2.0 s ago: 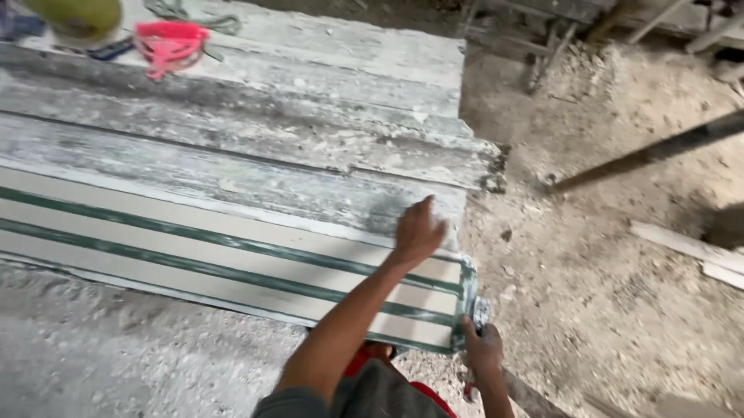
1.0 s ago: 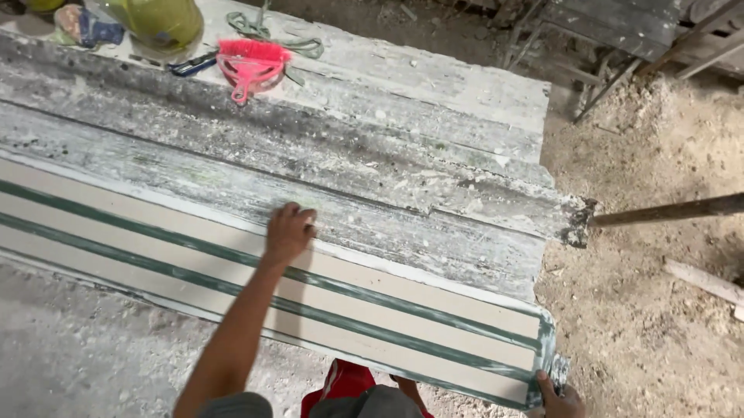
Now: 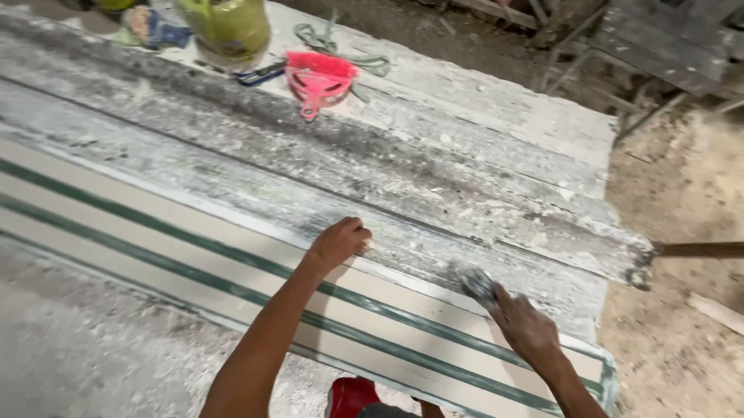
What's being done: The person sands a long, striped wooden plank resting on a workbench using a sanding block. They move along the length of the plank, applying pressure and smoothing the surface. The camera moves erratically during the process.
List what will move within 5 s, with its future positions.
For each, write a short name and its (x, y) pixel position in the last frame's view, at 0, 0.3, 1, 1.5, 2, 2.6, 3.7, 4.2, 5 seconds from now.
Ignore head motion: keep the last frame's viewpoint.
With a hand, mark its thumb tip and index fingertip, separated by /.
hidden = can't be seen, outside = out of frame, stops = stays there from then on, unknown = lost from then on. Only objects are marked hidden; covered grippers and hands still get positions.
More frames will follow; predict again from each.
long green and cream striped plank mold: (285, 296) (288, 276) (342, 300) (384, 353) (391, 371) (370, 354) (354, 317) (356, 306) (356, 306)
plaster-covered hand scraper: (481, 289) (377, 235) (548, 393) outside outside outside (589, 384) (656, 408) (506, 341)
left hand: (366, 248)/(365, 238) (355, 236)/(370, 225) (370, 247)/(364, 239) (384, 277)/(380, 278) (551, 327)/(532, 300) (377, 280)/(357, 283) (467, 354)/(449, 330) (451, 403)/(429, 382) (394, 311)/(372, 298)
right hand: (493, 315)/(495, 289) (396, 261)/(393, 247) (529, 403)/(541, 402) outside outside outside (565, 394)/(569, 411) outside/(642, 413) (518, 359)/(522, 352)

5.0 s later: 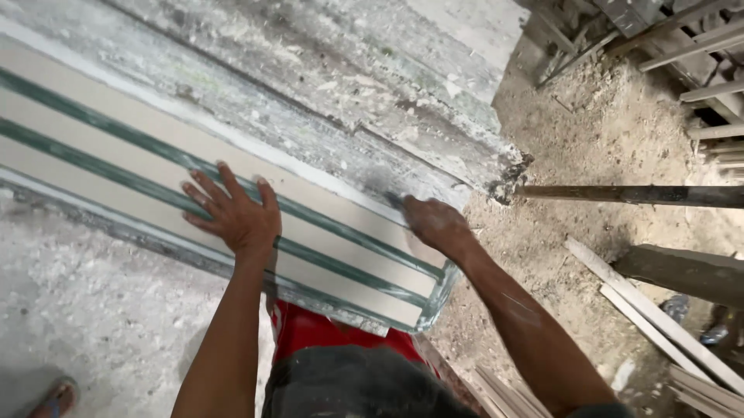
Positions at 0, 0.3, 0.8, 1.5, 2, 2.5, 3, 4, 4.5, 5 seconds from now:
plaster-covered hand scraper: (398, 202) (485, 263) (286, 167) (109, 91) (46, 99) outside outside outside hidden hidden
left hand: (258, 181)/(220, 165) (254, 181)/(216, 163) (256, 188)/(215, 172) (241, 173)/(194, 161) outside outside outside outside unknown
right hand: (410, 218)/(414, 212) (480, 278)/(485, 272) (298, 173)/(298, 167) (128, 93)/(129, 85) (53, 100)/(51, 88) outside outside outside unknown

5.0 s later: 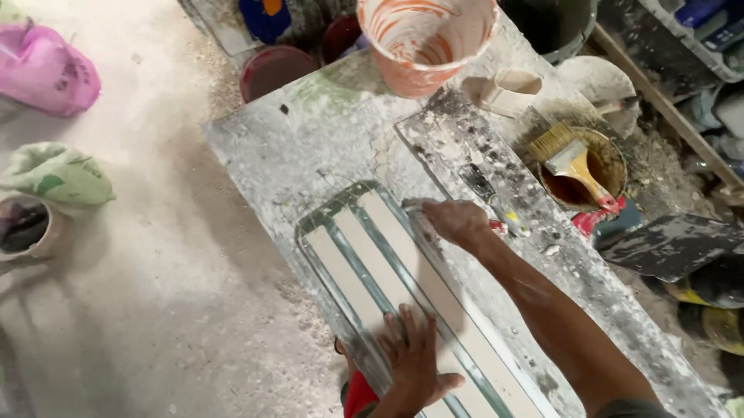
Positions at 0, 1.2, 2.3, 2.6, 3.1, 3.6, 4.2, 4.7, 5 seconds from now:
plaster-covered hand scraper: (416, 208) (476, 310) (411, 191) (440, 307) (420, 272) (358, 187) (319, 116) (281, 123) (381, 110)
left hand: (463, 373)/(432, 313) (366, 210)/(359, 188) (365, 191)/(354, 146) (389, 158)/(390, 122) (374, 144)/(370, 138) (200, 94)/(203, 81) (224, 87)/(240, 110) (237, 47)/(259, 68) (252, 75)/(263, 98)
right hand: (427, 220)/(419, 203) (480, 330)/(479, 314) (407, 201)/(417, 191) (433, 328)/(445, 318) (417, 287)/(429, 277) (354, 199)/(369, 191) (318, 117)/(324, 124) (296, 133)/(291, 135) (373, 110)/(375, 112)

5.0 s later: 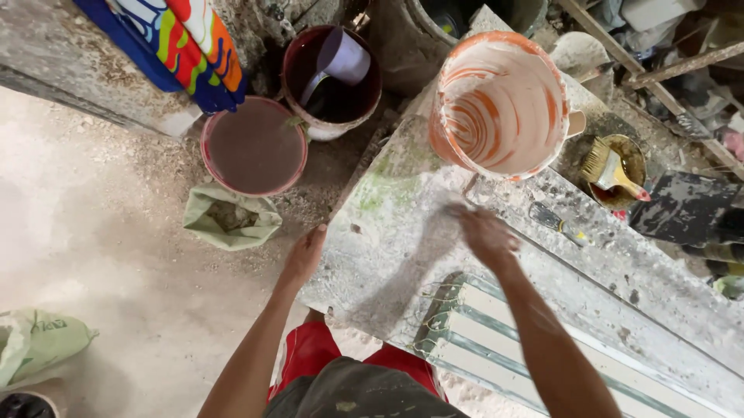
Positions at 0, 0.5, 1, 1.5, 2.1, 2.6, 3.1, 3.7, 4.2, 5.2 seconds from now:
long green and cream striped plank mold: (564, 360) (564, 360) (564, 360) (564, 360) (564, 360) (564, 360) outside outside outside outside
plaster-covered hand scraper: (456, 212) (492, 247) (390, 267) (406, 280) (380, 334) (361, 345) outside (487, 414) outside (481, 403)
left hand: (324, 227)/(322, 228) (336, 216)/(335, 201) (406, 217)/(411, 188) (312, 297)/(314, 282) (293, 265)/(298, 277) (265, 265)/(251, 250) (417, 355)/(403, 345) (402, 349)/(387, 350) (437, 344)/(413, 315) (431, 299)/(410, 294)
right hand: (452, 217)/(444, 211) (491, 257)/(488, 256) (402, 282)/(398, 270) (411, 289)/(399, 281) (380, 363)/(376, 331) (372, 370)/(368, 345) outside outside/(481, 409) outside/(480, 414) (480, 417)/(478, 400)

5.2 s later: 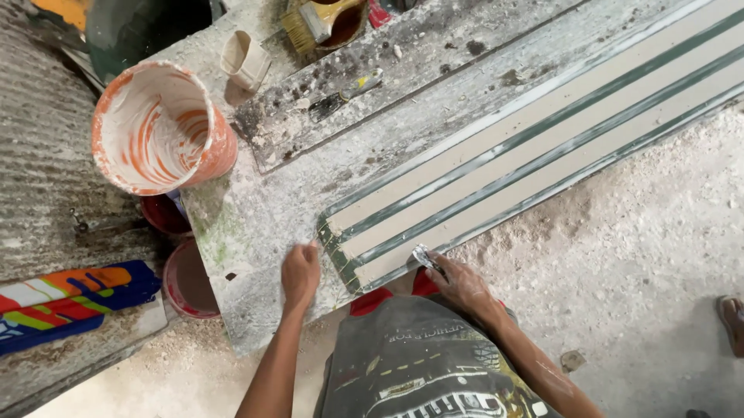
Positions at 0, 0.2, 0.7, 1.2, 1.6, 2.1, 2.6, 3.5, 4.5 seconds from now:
long green and cream striped plank mold: (529, 153) (529, 153) (529, 153) (497, 175) (454, 184) (488, 179) (465, 183) (478, 184) (479, 174)
plaster-covered hand scraper: (424, 258) (434, 254) (470, 265) (470, 245) (361, 281) (432, 255) (422, 255) (378, 286) (377, 296)
left hand: (317, 246)/(311, 256) (324, 234)/(308, 232) (289, 295)/(280, 305) (336, 286)/(323, 285) (329, 285)/(321, 299) (335, 269)/(334, 269) (334, 265)/(334, 262) (328, 266)/(331, 260) (327, 270)/(330, 261)
right hand: (425, 271)/(428, 255) (432, 268)/(436, 253) (471, 273)/(472, 262) (467, 249)/(472, 234) (366, 295)/(366, 285) (430, 273)/(431, 259) (431, 260)/(419, 254) (395, 292)/(380, 286) (373, 310)/(375, 297)

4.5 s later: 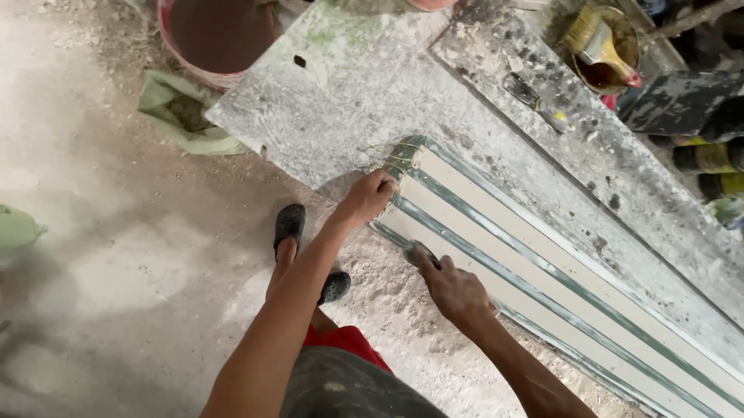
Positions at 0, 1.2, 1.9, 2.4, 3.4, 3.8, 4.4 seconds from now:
long green and cream striped plank mold: (552, 276) (548, 280) (537, 275) (561, 302) stops
plaster-covered hand scraper: (421, 255) (390, 232) (398, 237) (460, 276) (494, 302) (474, 308) (539, 332)
left hand: (387, 185)/(391, 181) (393, 182)/(394, 179) (392, 184)/(390, 181) (356, 209)/(341, 193) (509, 231)/(507, 205) (504, 231)/(505, 206) (501, 227)/(503, 202)
right hand: (409, 260)/(412, 253) (387, 250)/(387, 230) (391, 252)/(395, 234) (452, 297)/(464, 276) (486, 315)/(484, 309) (472, 320)/(460, 318) (518, 333)/(517, 333)

